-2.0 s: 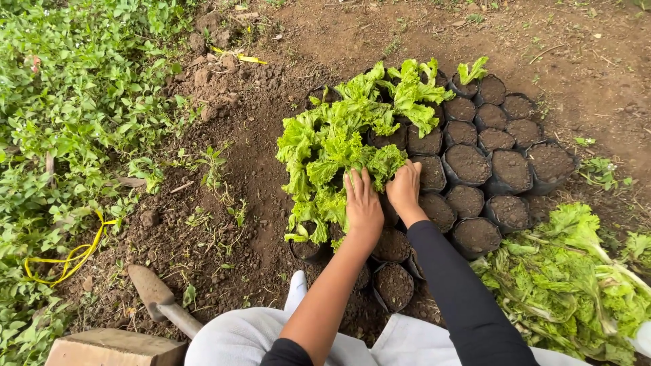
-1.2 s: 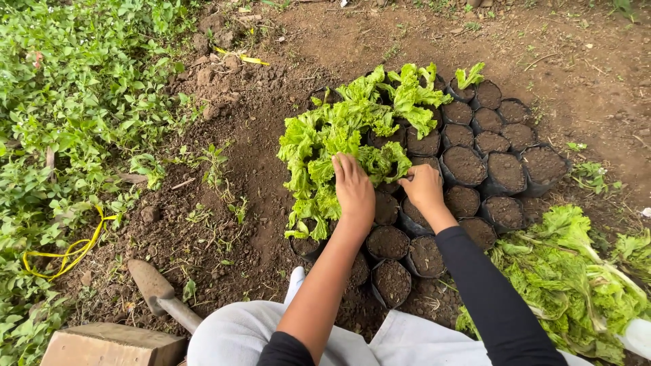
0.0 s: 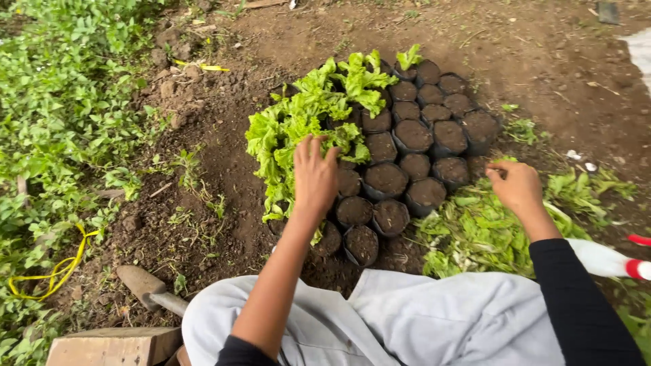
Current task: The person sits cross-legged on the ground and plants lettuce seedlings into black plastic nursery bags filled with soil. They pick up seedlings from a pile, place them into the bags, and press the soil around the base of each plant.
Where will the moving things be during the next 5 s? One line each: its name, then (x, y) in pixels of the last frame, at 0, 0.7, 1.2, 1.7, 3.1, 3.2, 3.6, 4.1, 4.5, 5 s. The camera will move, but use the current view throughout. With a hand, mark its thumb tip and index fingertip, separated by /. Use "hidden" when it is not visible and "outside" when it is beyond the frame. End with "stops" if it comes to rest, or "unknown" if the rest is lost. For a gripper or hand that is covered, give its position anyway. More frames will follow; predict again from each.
pale-stemmed lettuce seedling: hidden hidden hidden hidden hidden (537, 212) (525, 206) (528, 194) (516, 188) (390, 160)
left hand: (328, 163)/(337, 147) (325, 193)/(329, 183) (322, 192)/(327, 181) (321, 193)/(326, 183) (321, 193)/(326, 183) (321, 193)/(326, 182) (321, 192)/(326, 182) (324, 192)/(325, 180) (326, 193)/(329, 181) (339, 194)/(343, 182)
right hand: (489, 170)/(488, 170) (539, 220)/(532, 231) (517, 231)/(525, 244) (544, 215)/(552, 211) (536, 227)/(538, 223) (535, 222)/(544, 218) (527, 219)/(525, 217) (530, 203)/(535, 202) (513, 198)/(517, 193) (390, 175)/(390, 164)

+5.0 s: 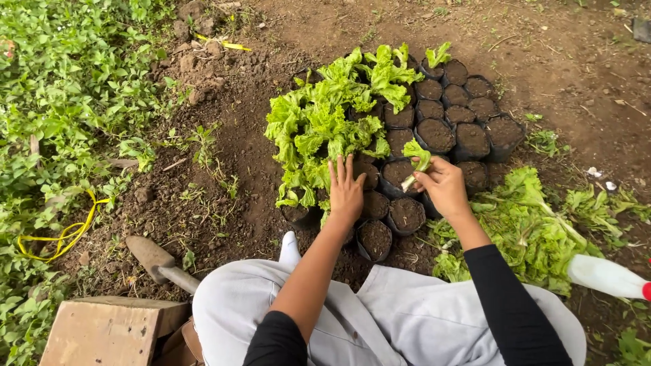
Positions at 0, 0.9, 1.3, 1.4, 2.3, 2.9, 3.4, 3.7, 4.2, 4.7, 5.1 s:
pale-stemmed lettuce seedling: (417, 159) (360, 166) (358, 168) (358, 168) (358, 168) (358, 168) (358, 168) (358, 168) hidden hidden hidden
left hand: (358, 188)/(363, 176) (357, 181)/(355, 177) (356, 185)/(351, 179) (357, 185)/(351, 180) (360, 185)/(354, 180) (358, 189)/(353, 182) (357, 188)/(351, 184) (357, 194)/(358, 189) (340, 199)/(340, 169) (340, 186)/(331, 159) (343, 184)/(334, 159)
right hand: (415, 174)/(415, 163) (366, 178)/(368, 173) (373, 182)/(368, 169) (373, 183)/(368, 169) (381, 179)/(372, 181) (380, 180)/(369, 179) (399, 169)/(388, 166) (477, 172)/(467, 168) (508, 227)/(511, 230) (483, 248)/(487, 247) (508, 233)/(513, 237)

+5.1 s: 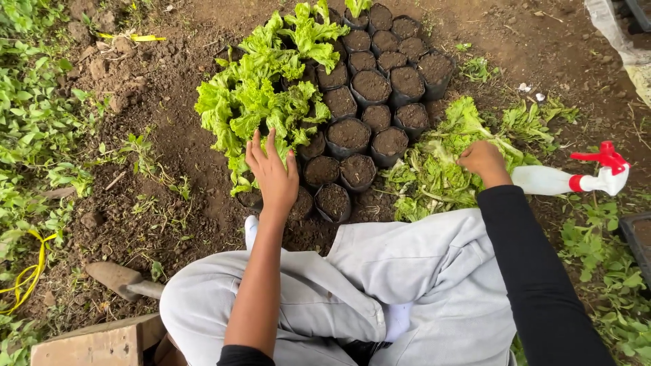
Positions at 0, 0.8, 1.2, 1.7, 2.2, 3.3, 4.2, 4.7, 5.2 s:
small wilted lettuce seedling: hidden hidden hidden (481, 150) (371, 135) (320, 164) (316, 175) (314, 177) (374, 143)
left hand: (288, 151)/(272, 128) (284, 152)/(267, 130) (282, 151)/(266, 133) (290, 154)/(281, 139) (317, 177)/(316, 170) (307, 178)/(306, 166) (304, 189)/(310, 179) (299, 184)/(307, 170) (307, 167)/(307, 157)
right hand: (457, 160)/(463, 162) (453, 170)/(455, 179) (485, 162)/(488, 164) (481, 149)/(480, 148) (374, 146)/(371, 135) (332, 170)/(331, 165) (329, 171)/(325, 163) (328, 173)/(325, 169) (386, 152)/(385, 148)

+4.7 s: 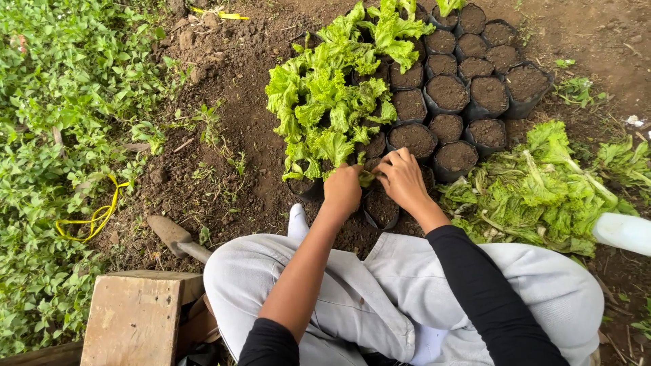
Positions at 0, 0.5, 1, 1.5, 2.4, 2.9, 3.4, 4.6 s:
small wilted lettuce seedling: (366, 178) (439, 155) hidden hidden hidden hidden hidden hidden
tiny lettuce seedling: hidden hidden hidden hidden hidden hidden (457, 162) (372, 167)
left hand: (350, 182)/(360, 169) (362, 167)/(364, 157) (372, 182)/(369, 173) (373, 183)/(371, 171) (374, 183)/(371, 170) (368, 178)/(367, 168) (361, 180)/(360, 179) (360, 184)/(363, 179)
right hand: (381, 177)/(379, 172) (451, 168)/(450, 163) (502, 194)/(516, 204) (527, 196)/(533, 198) (492, 216)/(500, 216) (481, 218)/(493, 224) (452, 176)/(454, 174) (379, 174)/(382, 167)

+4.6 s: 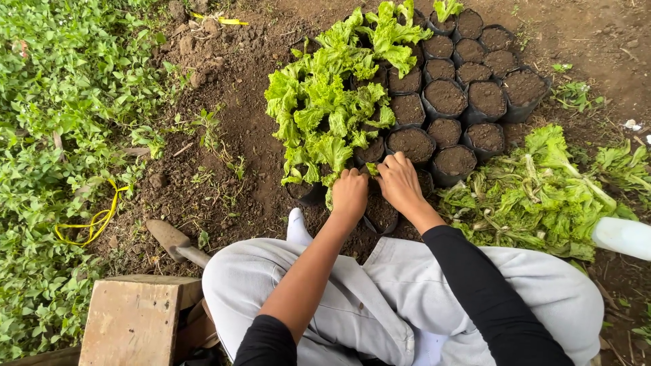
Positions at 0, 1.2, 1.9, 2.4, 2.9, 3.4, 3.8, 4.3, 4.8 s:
curly leafy lettuce seedling: hidden hidden hidden hidden hidden (488, 178) (490, 162) (418, 162) (415, 158)
left hand: (359, 187)/(362, 182) (364, 186)/(361, 180) (382, 182)/(371, 186) (380, 174)/(373, 178) (376, 174)/(374, 173) (375, 172)/(373, 172) (376, 173)/(374, 172) (404, 184)/(404, 178) (394, 176)/(396, 173)
right hand: (379, 177)/(381, 171) (388, 177)/(386, 174) (395, 173)/(392, 173) (468, 230)/(474, 226) (492, 188)/(497, 182) (476, 186)/(494, 205) (486, 180)/(497, 172) (410, 187)/(409, 176) (397, 185)/(398, 172)

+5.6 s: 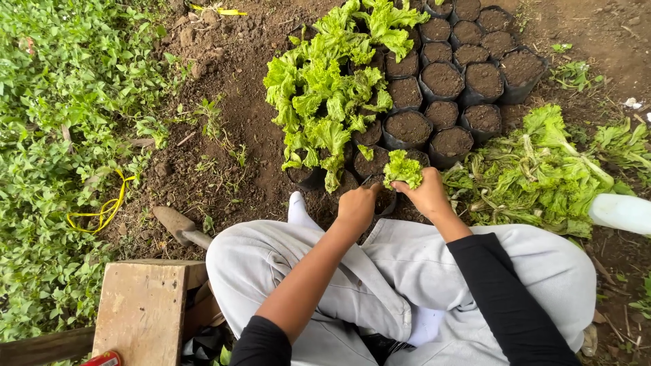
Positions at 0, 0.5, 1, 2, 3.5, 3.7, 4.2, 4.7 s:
curly leafy lettuce seedling: (403, 170) (381, 189) (374, 188) (377, 190) (371, 186) (370, 185) (376, 191) (376, 192)
left hand: (368, 202)/(378, 188) (356, 196)/(359, 187) (355, 203)/(356, 197) (353, 199)/(355, 184) (365, 203)/(353, 186) (366, 201)/(354, 185) (355, 196)/(356, 184) (360, 199)/(361, 178)
right hand: (396, 176)/(414, 189) (383, 189)/(399, 197) (388, 199)/(395, 199) (395, 198)/(390, 187) (390, 199)/(395, 199) (390, 198)/(393, 197) (396, 192)/(393, 184) (395, 199)/(392, 186)

